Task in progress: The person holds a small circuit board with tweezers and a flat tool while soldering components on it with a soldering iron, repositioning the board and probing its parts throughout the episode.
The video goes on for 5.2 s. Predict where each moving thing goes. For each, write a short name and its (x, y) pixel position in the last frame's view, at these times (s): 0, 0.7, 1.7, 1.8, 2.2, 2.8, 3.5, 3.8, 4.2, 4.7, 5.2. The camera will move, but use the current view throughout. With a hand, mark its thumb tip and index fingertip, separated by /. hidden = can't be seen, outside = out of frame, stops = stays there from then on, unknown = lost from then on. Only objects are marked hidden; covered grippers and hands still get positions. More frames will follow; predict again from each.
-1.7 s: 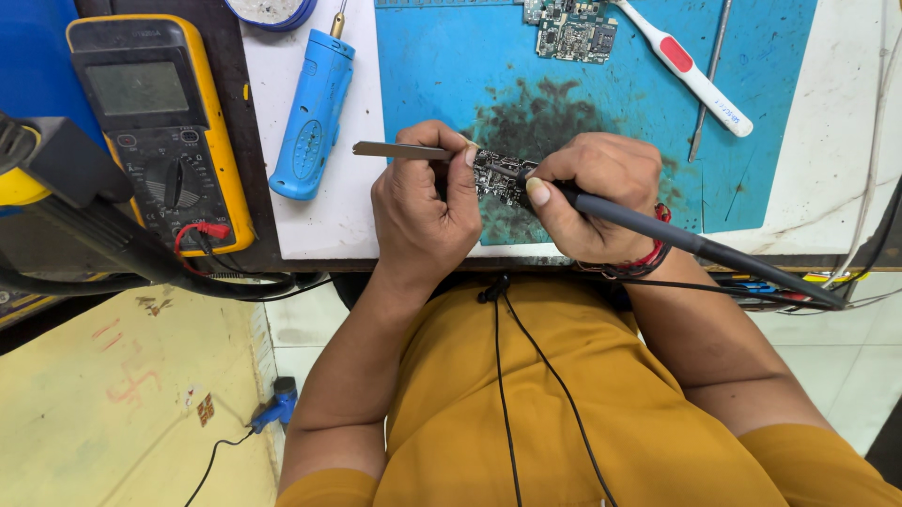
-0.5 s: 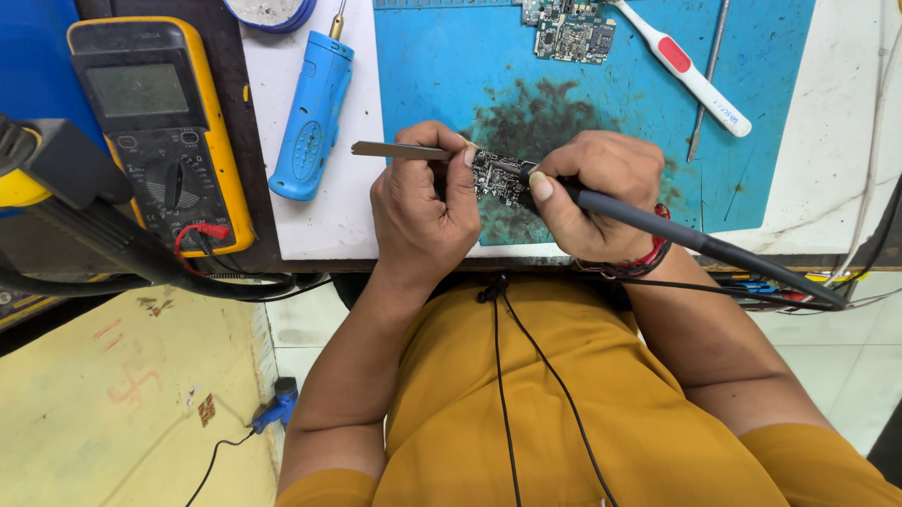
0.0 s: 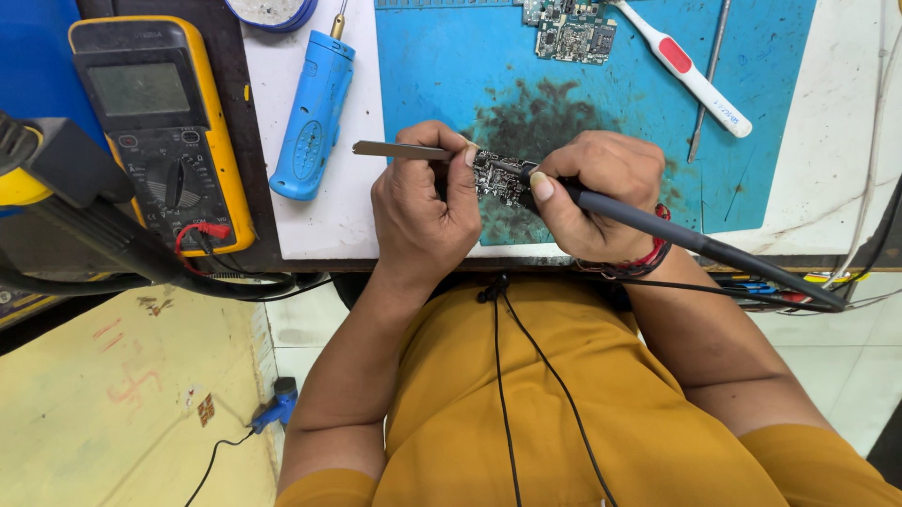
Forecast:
small black circuit board: (502, 177) (503, 178) (495, 175) (493, 170) (485, 159) (484, 165) stops
metal tweezers: (416, 152) (416, 153) (389, 146) (379, 147) (364, 150) (374, 150) (416, 153) stops
dark grey corded soldering iron: (609, 206) (609, 210) (585, 196) (557, 194) (532, 202) (553, 199) (603, 220) stops
left hand: (468, 148)/(456, 143) (470, 150)/(456, 141) (449, 138)/(432, 127) (439, 138)/(419, 125) (428, 138)/(404, 128) (436, 142)/(418, 129) (473, 150)/(458, 145) stops
right hand: (538, 174)/(552, 177) (538, 180)/(553, 184) (535, 162)/(537, 132) (521, 193)/(519, 140) (484, 203)/(508, 136) (500, 194)/(524, 121) (544, 188)/(553, 182) stops

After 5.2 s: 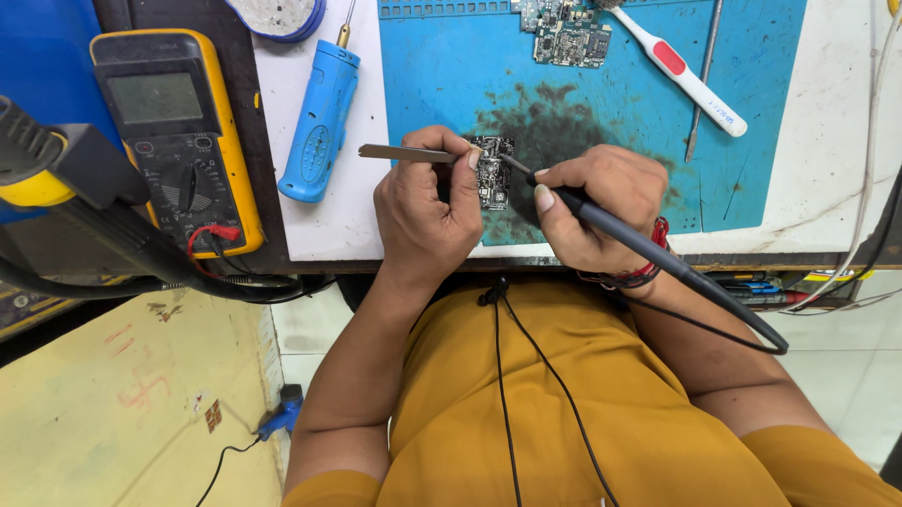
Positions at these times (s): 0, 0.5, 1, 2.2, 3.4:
dark grey corded soldering iron: (602, 220) (603, 220) (605, 220) (546, 185) (554, 187)
left hand: (472, 152)/(460, 147) (472, 152)/(460, 147) (473, 152)/(459, 147) outside (424, 207)/(419, 166)
right hand: (546, 187)/(551, 181) (546, 186)/(553, 180) (546, 188)/(553, 181) (496, 181)/(517, 125) (513, 164)/(528, 116)

